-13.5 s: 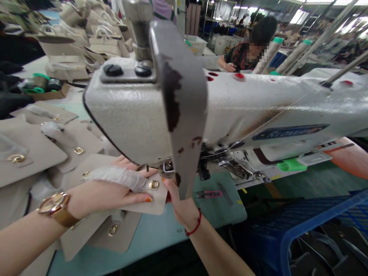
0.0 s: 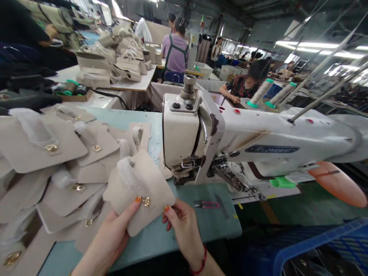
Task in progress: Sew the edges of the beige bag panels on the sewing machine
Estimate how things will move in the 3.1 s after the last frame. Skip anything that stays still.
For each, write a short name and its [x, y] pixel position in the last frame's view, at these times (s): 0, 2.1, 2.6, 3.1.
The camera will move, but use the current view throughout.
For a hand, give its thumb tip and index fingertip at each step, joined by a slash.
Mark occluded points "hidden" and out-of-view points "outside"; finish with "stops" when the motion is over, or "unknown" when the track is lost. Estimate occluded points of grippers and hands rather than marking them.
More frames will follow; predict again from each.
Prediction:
beige bag panel with wrapped handle and gold buckles: [140, 190] [151, 168] [148, 166] [144, 170]
left hand: [145, 198]/[142, 190] [156, 176]/[152, 184] unknown
right hand: [164, 206]/[159, 213] [169, 179]/[158, 191] [168, 177]/[155, 190] [168, 180]/[159, 196]

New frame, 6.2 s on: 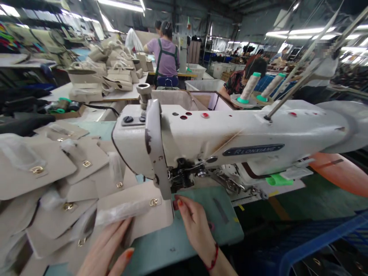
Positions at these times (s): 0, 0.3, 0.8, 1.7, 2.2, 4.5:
beige bag panel with wrapped handle and gold buckles: [135, 211] [121, 212] [116, 215] [119, 203] [114, 199] [115, 190]
left hand: [128, 249]/[132, 219] [150, 207]/[158, 187] [151, 208]/[158, 188] [151, 199]/[156, 184] [150, 196]/[153, 183] unknown
right hand: [182, 200]/[172, 204] [164, 195]/[159, 203] [164, 195]/[158, 201] [164, 195]/[157, 200] [164, 202]/[156, 208] [164, 187]/[159, 201]

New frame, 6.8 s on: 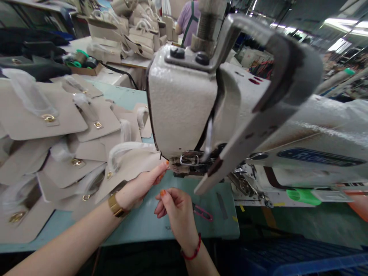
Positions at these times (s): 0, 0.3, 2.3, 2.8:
beige bag panel with wrapped handle and gold buckles: [131, 167] [128, 182] [161, 219] [161, 218]
left hand: [167, 165]/[158, 178] [169, 165]/[166, 182] unknown
right hand: [163, 189]/[156, 200] [171, 185]/[165, 194] [173, 178]/[175, 194] [171, 201]/[171, 214]

